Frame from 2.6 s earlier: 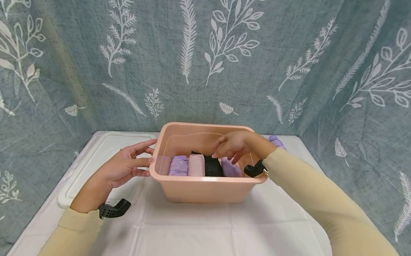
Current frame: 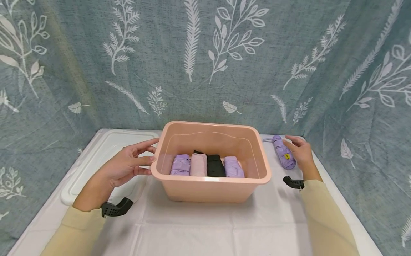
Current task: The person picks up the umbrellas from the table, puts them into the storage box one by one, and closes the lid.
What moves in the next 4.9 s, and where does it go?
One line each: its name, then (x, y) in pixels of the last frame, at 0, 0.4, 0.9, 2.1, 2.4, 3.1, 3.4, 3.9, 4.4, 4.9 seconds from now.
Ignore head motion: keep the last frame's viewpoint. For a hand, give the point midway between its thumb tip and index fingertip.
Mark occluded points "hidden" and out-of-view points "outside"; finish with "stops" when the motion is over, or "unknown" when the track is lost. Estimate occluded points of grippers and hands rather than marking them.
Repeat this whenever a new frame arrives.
right hand: (274, 138) (271, 143) (268, 147) (267, 148) (267, 148) (267, 148) (267, 148) stops

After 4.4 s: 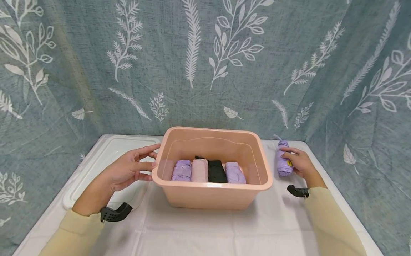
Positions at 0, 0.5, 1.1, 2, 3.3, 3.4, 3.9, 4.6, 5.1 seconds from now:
purple folded umbrella with yellow tag: (284, 159) (285, 157) (284, 153) (272, 148) (235, 150) (234, 152) (231, 160) (235, 169) (238, 170)
right hand: (270, 150) (270, 150) (269, 149) (258, 140) (218, 145) (218, 146) (214, 155) (218, 167) (223, 170)

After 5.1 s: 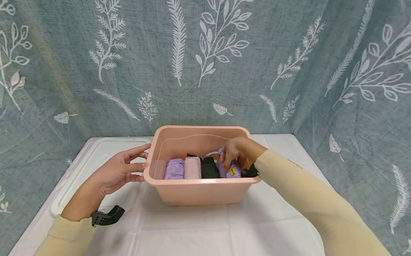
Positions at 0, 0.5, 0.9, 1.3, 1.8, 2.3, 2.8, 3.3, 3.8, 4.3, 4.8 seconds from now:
left hand: (146, 154) (145, 154) (145, 154) (145, 154) (145, 154) (143, 154) (121, 155) (114, 157) (109, 163) (106, 167) (109, 169)
right hand: (215, 167) (220, 166) (220, 160) (220, 157) (222, 151) (232, 151) (242, 167) (236, 180) (238, 181) stops

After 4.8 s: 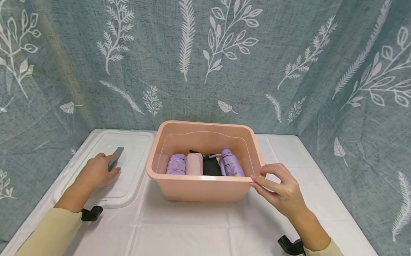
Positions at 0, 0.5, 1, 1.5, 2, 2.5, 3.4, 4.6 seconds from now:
white box lid with gray handle: (112, 162) (111, 162) (111, 162) (111, 162) (111, 162) (110, 162) (110, 156) (144, 122)
left hand: (112, 162) (112, 162) (113, 158) (113, 159) (113, 159) (113, 159) (111, 152) (140, 120)

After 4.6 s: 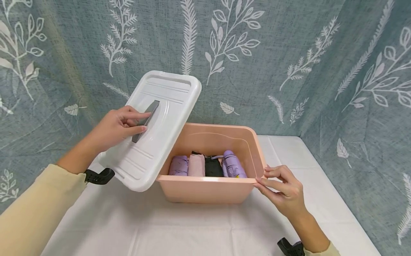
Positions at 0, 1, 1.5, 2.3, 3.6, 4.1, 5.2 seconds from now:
white box lid with gray handle: (148, 124) (197, 133) (203, 141) (209, 148) stops
left hand: (143, 121) (187, 136) (197, 142) (205, 149) (204, 149) (193, 150) (161, 139)

